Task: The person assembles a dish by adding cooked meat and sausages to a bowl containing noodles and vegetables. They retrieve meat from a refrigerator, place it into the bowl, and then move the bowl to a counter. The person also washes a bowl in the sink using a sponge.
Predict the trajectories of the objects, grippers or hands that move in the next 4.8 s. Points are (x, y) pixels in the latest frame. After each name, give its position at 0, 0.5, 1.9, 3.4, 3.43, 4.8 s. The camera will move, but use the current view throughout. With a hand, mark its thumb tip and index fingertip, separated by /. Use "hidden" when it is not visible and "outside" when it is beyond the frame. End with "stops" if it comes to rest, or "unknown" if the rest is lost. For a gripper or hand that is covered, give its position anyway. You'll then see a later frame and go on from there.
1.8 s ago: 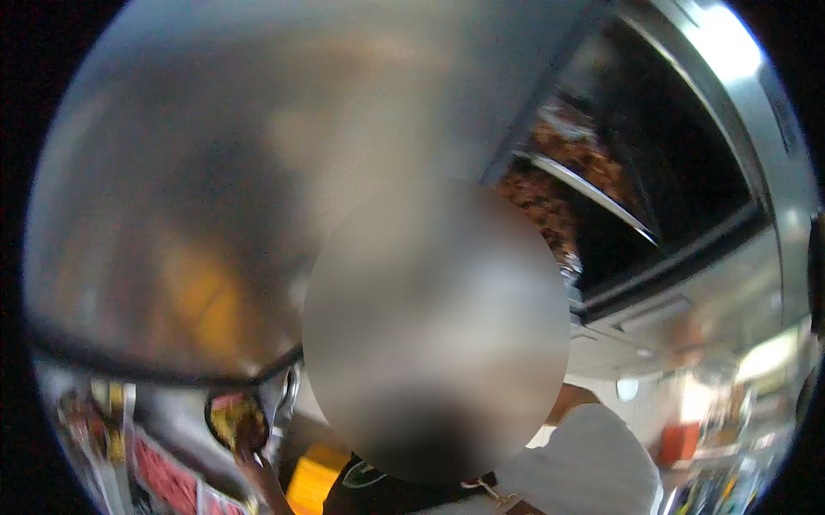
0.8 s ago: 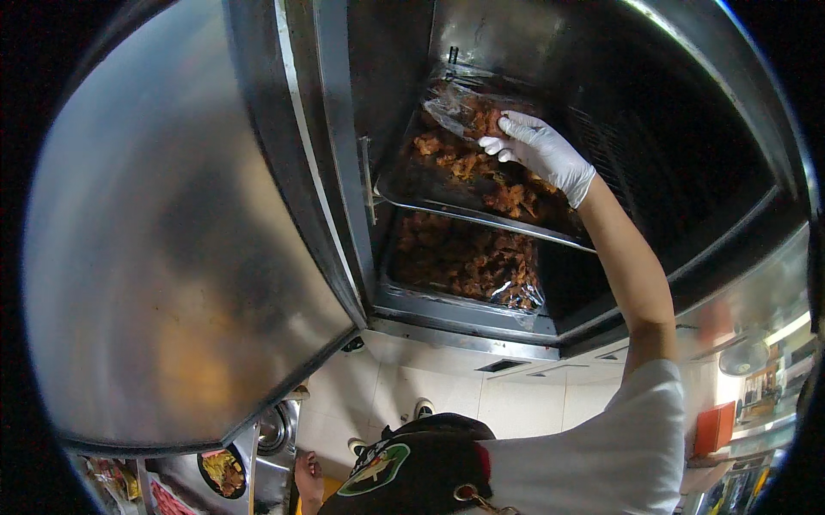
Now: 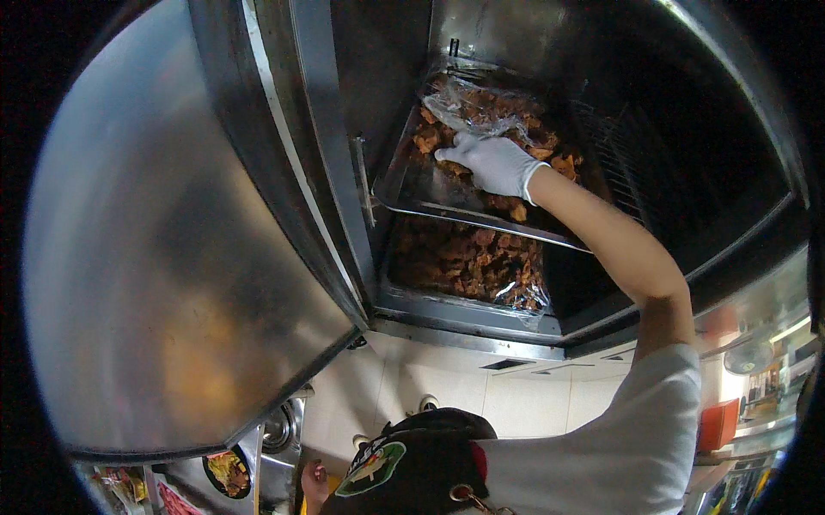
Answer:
crumpled clear plastic wrap: (474, 108) (474, 108) (474, 108) (460, 105) (459, 104) (483, 93)
left hand: (320, 471)/(319, 465) (330, 483)/(327, 476) (325, 477)/(322, 471) (331, 480)/(327, 476) (331, 481)/(327, 477) (348, 492)/(345, 490)
right hand: (477, 169)/(445, 157) (460, 139)/(454, 136) (487, 165)/(478, 144) (476, 133)/(468, 119) (474, 134)/(468, 117) (455, 154)/(441, 139)

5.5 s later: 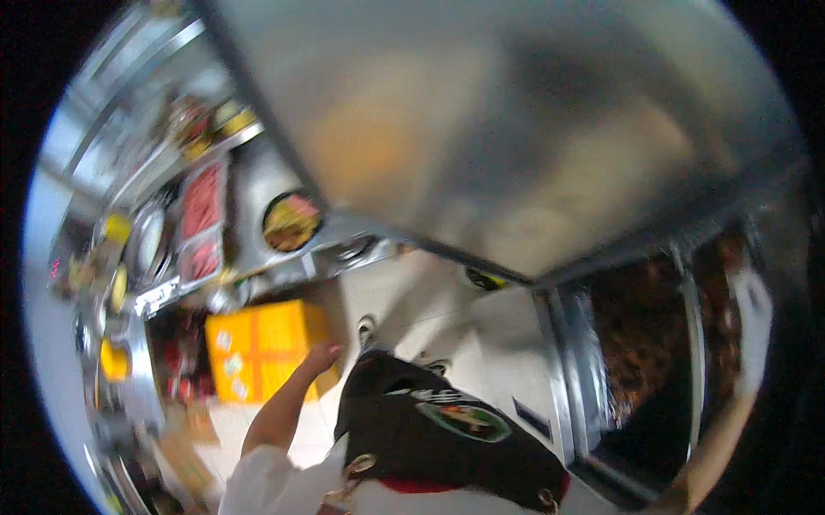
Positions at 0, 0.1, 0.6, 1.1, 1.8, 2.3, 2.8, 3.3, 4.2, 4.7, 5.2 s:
black bowl of noodles and sausage: (291, 221) (291, 221) (291, 221) (291, 221) (291, 221) (291, 221) (291, 221) (291, 221) (314, 226) (398, 320) outside
stainless steel refrigerator door: (503, 116) (503, 116) (503, 116) (503, 116) (503, 116) (503, 116) (503, 116) (527, 157) (564, 361) stops
handful of cooked meat pieces: (687, 345) (664, 370) (269, 250) (258, 236) (275, 231) (272, 233) outside outside stops
left hand: (339, 350)/(339, 348) (332, 363)/(336, 359) (268, 365)/(271, 362) (249, 360)/(251, 357) (256, 240)/(252, 230) (259, 230)/(262, 220) (259, 188)/(264, 178) (249, 266)/(263, 270) (284, 207)/(287, 202) (387, 297)/(390, 279) outside
right hand: (739, 281)/(733, 280) (667, 354)/(666, 350) (268, 252)/(264, 244) (261, 237)/(255, 229) (278, 236)/(283, 223) (281, 239)/(277, 232) (289, 243)/(289, 229) (333, 383)/(333, 371) (320, 245)/(324, 245) (414, 369)/(423, 363) outside

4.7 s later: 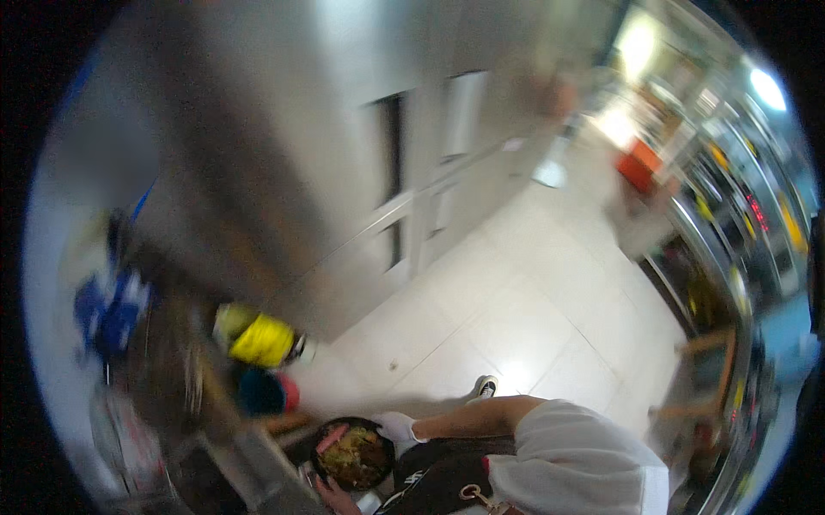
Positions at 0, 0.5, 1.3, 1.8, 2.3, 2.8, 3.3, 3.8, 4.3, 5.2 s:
black bowl of noodles and sausage: (353, 453) (586, 286) (695, 265) (706, 243) (708, 242) (711, 246) (712, 245) (713, 245) (714, 244) (734, 268)
left hand: (328, 473)/(315, 472) (569, 272)/(563, 265) (696, 245)/(697, 245) (705, 227)/(705, 226) (709, 228)/(708, 227) (712, 222)/(712, 221) (710, 222)/(711, 220) (712, 232)/(709, 231) (712, 232)/(710, 231) (737, 254)/(736, 261)
right hand: (380, 431)/(374, 424) (621, 294)/(616, 293) (706, 277)/(702, 278) (716, 253)/(714, 254) (717, 250)/(715, 251) (722, 253)/(721, 253) (724, 251)/(723, 252) (725, 250)/(724, 250) (725, 250)/(724, 250) (741, 273)/(742, 275)

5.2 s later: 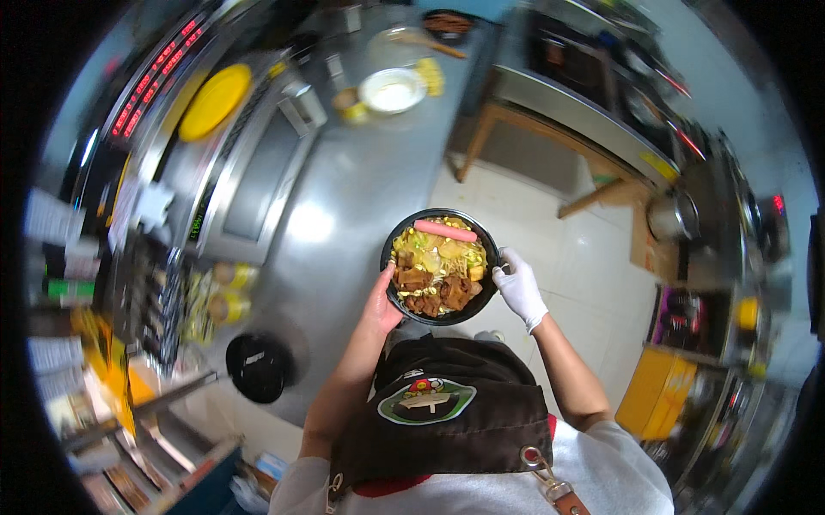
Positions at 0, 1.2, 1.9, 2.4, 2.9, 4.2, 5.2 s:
black bowl of noodles and sausage: (440, 267) (728, 422) (700, 487) (713, 474) (717, 469) hidden (707, 482)
left hand: (390, 266)/(409, 260) (731, 399)/(723, 406) (703, 471)/(696, 475) (715, 459)/(711, 458) (720, 451)/(719, 449) (698, 496)/(695, 494) (689, 489)/(687, 485)
right hand: (498, 271)/(496, 261) (709, 442)/(707, 443) (683, 496)/(682, 496) (700, 480)/(698, 481) (696, 470)/(695, 471) outside outside

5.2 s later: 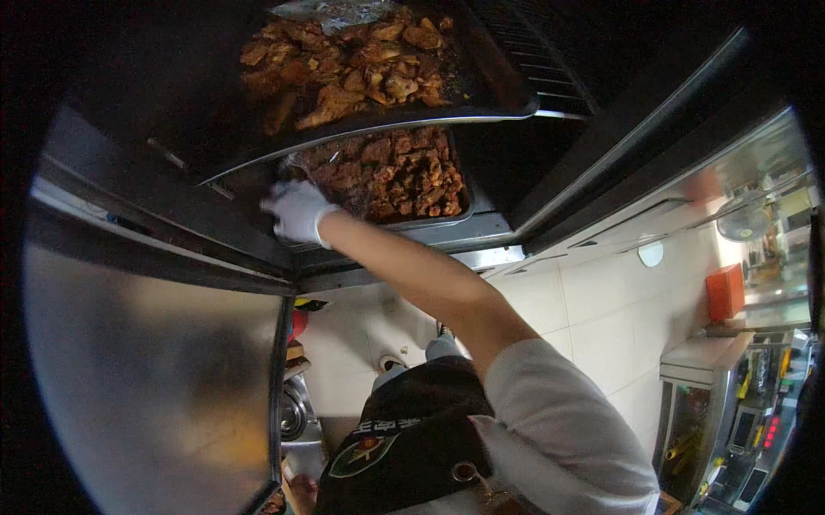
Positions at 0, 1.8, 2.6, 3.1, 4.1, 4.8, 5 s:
small bunch of braised meat chunks: hidden (382, 185) (399, 196) (330, 241) outside outside outside
handful of dark braised meat chunks: hidden (432, 183) (444, 167) (398, 217) outside outside outside
left hand: (299, 467)/(305, 465) (380, 169)/(378, 166) (399, 213)/(404, 191) (304, 262)/(313, 246) outside outside outside
right hand: (282, 216)/(272, 199) (434, 193)/(429, 172) (437, 175)/(436, 163) (399, 217)/(392, 210) outside outside outside

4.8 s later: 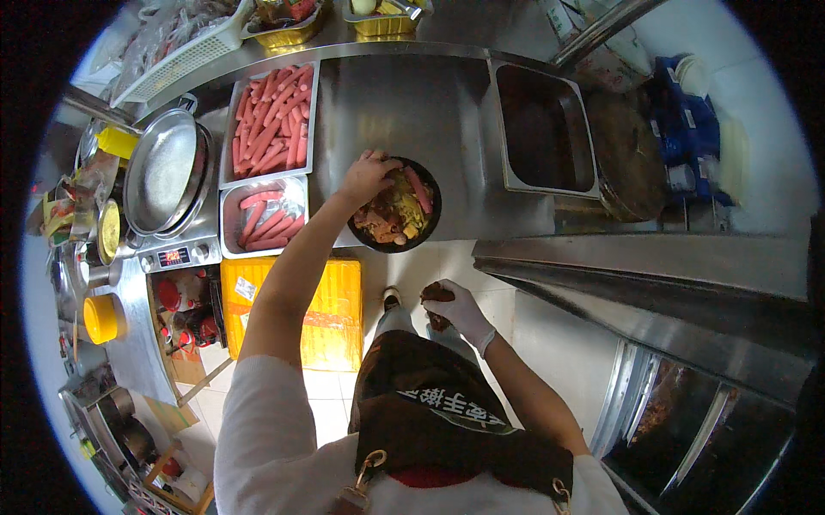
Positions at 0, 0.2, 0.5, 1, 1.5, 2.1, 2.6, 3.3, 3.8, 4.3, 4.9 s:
handful of dark braised meat chunks: (437, 303) (436, 288) (405, 216) (401, 227) (395, 226) (389, 232) (394, 235) (387, 232) hidden hidden hidden
left hand: (389, 181)/(399, 162) (386, 184)/(395, 163) (371, 177)/(376, 159) (387, 262)/(390, 246) (389, 252)/(394, 235) (368, 267)/(364, 247) (376, 241)/(377, 228) (374, 236)/(382, 219) (461, 227)/(471, 208) (496, 268)/(504, 246) (503, 321)/(507, 301)
right hand: (425, 305)/(426, 294) (421, 283)/(427, 274) (401, 223)/(414, 209) (408, 220)/(411, 207) (407, 219)/(407, 207) (410, 232)/(414, 213) (399, 245)/(405, 223) (405, 243)/(399, 223) (540, 301)/(543, 286) (666, 437)/(671, 436) (674, 433)/(675, 428)

